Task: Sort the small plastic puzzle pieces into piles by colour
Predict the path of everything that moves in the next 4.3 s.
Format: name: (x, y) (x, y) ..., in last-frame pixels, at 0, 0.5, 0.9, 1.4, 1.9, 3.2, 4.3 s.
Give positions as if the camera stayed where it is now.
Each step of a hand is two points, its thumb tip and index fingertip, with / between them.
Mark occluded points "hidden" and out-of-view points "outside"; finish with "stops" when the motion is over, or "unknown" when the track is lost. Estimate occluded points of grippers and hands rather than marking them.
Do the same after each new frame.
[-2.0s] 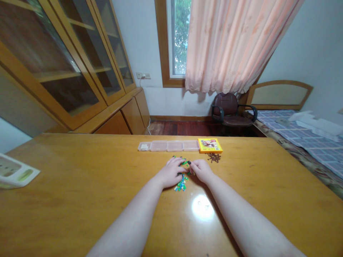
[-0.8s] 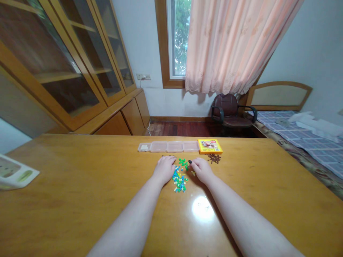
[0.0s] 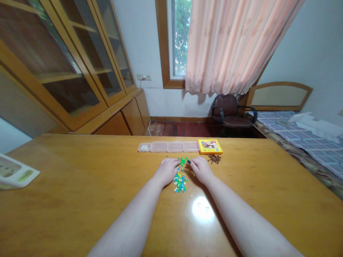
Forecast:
left hand: (175, 167)/(181, 163) (175, 165)/(178, 164) (173, 167)/(174, 171) (168, 168)/(173, 172) (167, 165)/(172, 164) (165, 163)/(167, 164) (168, 168)/(173, 170)
right hand: (189, 162)/(190, 169) (186, 167)/(181, 166) (185, 166)/(183, 166) (185, 167)/(183, 169) (183, 172)/(180, 164) (179, 178)/(177, 165) (179, 178)/(175, 172)

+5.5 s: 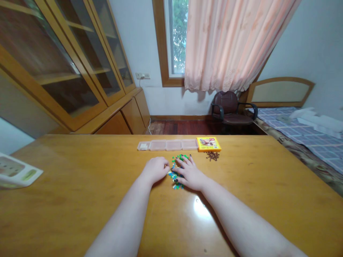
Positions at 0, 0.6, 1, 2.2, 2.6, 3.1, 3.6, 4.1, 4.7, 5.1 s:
left hand: (168, 167)/(168, 170) (171, 183)/(168, 174) (170, 178)/(169, 166) (171, 181)/(172, 176) (172, 179)/(176, 173) (172, 175)/(174, 165) (175, 174)/(179, 168) (183, 175)/(182, 170) (179, 172)/(174, 160) (178, 169)/(176, 157)
right hand: (175, 181)/(172, 170) (179, 172)/(177, 162) (178, 174)/(175, 165) (179, 172)/(177, 168) (180, 172)/(177, 168) (179, 173)/(176, 165) (184, 163)/(183, 165) (194, 154)/(192, 160) (185, 162)/(184, 159) (187, 160)/(185, 156)

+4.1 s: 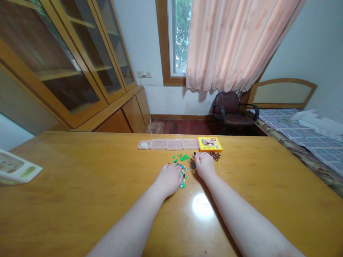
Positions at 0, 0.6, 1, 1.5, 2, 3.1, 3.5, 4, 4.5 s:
left hand: (184, 175)/(183, 169) (180, 172)/(175, 160) (179, 168)/(177, 157) (184, 178)/(179, 161) (191, 179)/(188, 166) (192, 180)/(191, 167) (191, 188)/(200, 175) (194, 187)/(190, 169) (197, 185)/(195, 169)
right hand: (196, 154)/(193, 160) (186, 162)/(185, 159) (188, 160)/(186, 156) (189, 160)/(184, 159) (192, 156)/(188, 156) (191, 156)/(188, 157) (196, 153)/(192, 154) stops

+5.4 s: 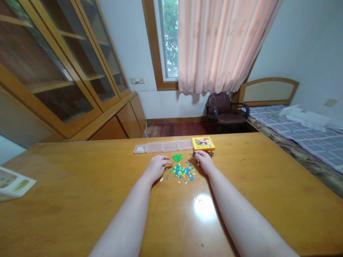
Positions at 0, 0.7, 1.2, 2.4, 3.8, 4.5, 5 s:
left hand: (165, 165)/(172, 165) (169, 168)/(171, 172) (164, 173)/(172, 170) (172, 181)/(170, 168) (171, 172)/(174, 164) (173, 172)/(178, 167) (173, 173)/(178, 171)
right hand: (194, 153)/(192, 155) (184, 166)/(179, 163) (182, 166)/(180, 166) (182, 166)/(178, 166) (181, 172)/(176, 169) (183, 164)/(187, 170) (182, 164)/(185, 170)

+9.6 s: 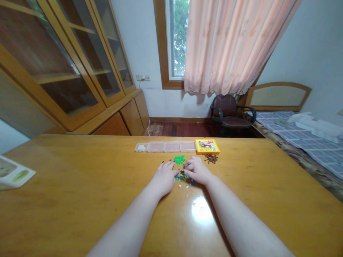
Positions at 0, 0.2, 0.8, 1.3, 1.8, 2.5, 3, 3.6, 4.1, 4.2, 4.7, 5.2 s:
left hand: (173, 178)/(179, 172) (173, 176)/(178, 168) (175, 174)/(178, 168) (174, 173)/(177, 171) (176, 179)/(182, 177) (172, 171)/(178, 168) (173, 177)/(177, 179) (171, 174)/(173, 177) (173, 176)/(176, 179) (173, 176)/(177, 178) (172, 174)/(177, 170) (171, 177)/(174, 181)
right hand: (182, 172)/(187, 176) (182, 170)/(186, 174) (182, 172)/(187, 177) (182, 172)/(188, 177) (184, 166)/(187, 173) (183, 165)/(186, 169) (182, 167)/(184, 171) (179, 174)/(177, 172) (180, 173)/(177, 171) (180, 174)/(177, 171) (180, 177)/(179, 178) (179, 174)/(177, 174)

